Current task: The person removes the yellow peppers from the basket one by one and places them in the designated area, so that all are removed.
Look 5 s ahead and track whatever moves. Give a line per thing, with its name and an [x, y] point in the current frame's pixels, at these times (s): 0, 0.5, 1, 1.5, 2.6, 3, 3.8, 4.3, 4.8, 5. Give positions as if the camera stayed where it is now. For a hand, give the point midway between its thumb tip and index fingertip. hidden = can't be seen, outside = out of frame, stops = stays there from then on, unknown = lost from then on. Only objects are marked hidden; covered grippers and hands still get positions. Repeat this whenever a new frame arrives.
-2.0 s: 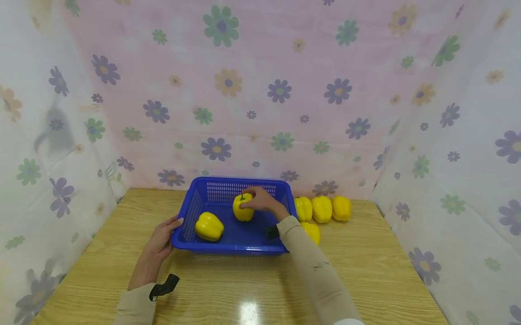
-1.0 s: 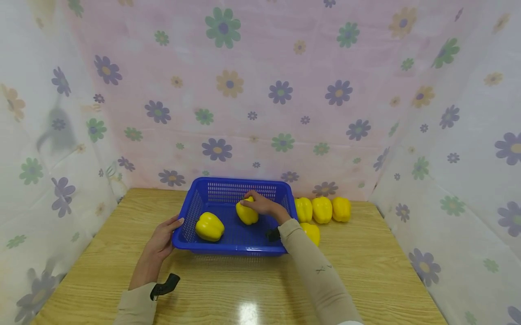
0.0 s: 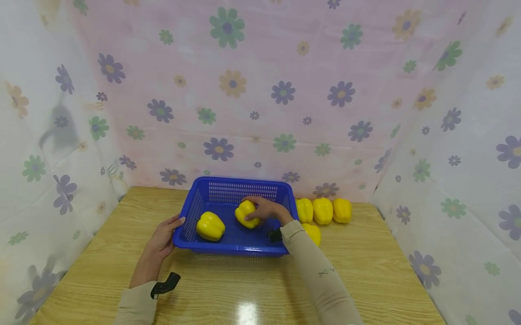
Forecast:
yellow bell pepper: [247, 214] [248, 214] [248, 215] [246, 213] [258, 200] [264, 202] [278, 221] [294, 245] [322, 254] [330, 253]
right hand: [247, 212] [247, 212] [246, 213] [246, 209] [261, 192] [269, 193] [284, 214] [302, 239] [331, 246] [340, 246]

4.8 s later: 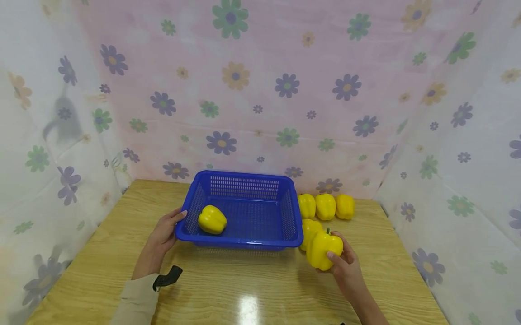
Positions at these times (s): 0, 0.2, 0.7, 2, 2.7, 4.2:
yellow bell pepper: [324, 250] [332, 250] [343, 243] [337, 235] [334, 235] [332, 234]
right hand: [333, 242] [342, 243] [353, 236] [344, 226] [340, 227] [346, 226]

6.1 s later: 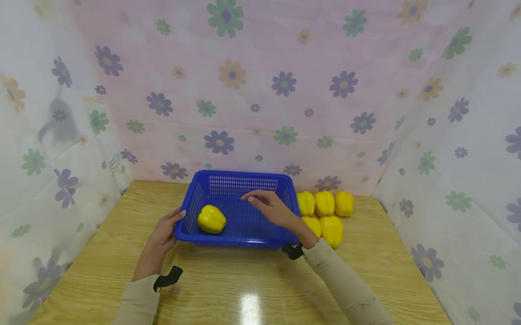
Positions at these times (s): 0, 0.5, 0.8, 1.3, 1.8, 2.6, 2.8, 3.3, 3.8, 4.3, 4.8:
right hand: [250, 200] [238, 193] [236, 197] [236, 200] [232, 208] [215, 217] [214, 216] [212, 220] [210, 223] stops

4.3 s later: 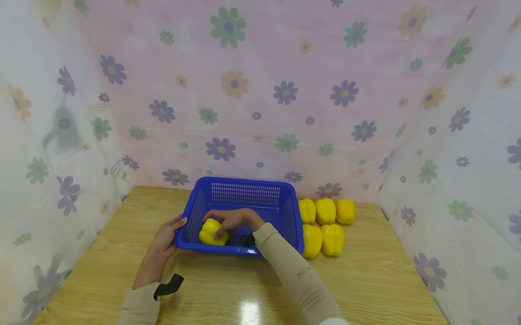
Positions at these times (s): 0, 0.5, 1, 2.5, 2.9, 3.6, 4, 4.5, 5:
yellow bell pepper: [213, 233] [214, 232] [214, 232] [237, 214] [245, 215] [258, 224] [270, 232] [279, 251] [290, 269]
right hand: [212, 231] [214, 231] [213, 230] [239, 208] [248, 208] [264, 219] [276, 229] [288, 249] [299, 269]

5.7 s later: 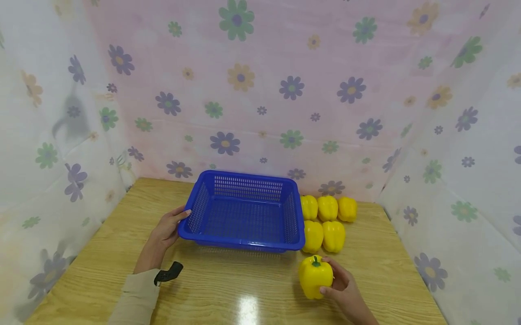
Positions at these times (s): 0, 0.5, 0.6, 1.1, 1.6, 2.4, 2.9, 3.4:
yellow bell pepper: [316, 276] [328, 275] [330, 274] [342, 267] [355, 256] [357, 238] [356, 234] [353, 234]
right hand: [325, 273] [338, 266] [339, 266] [352, 258] [368, 247] [367, 229] [365, 225] [362, 226]

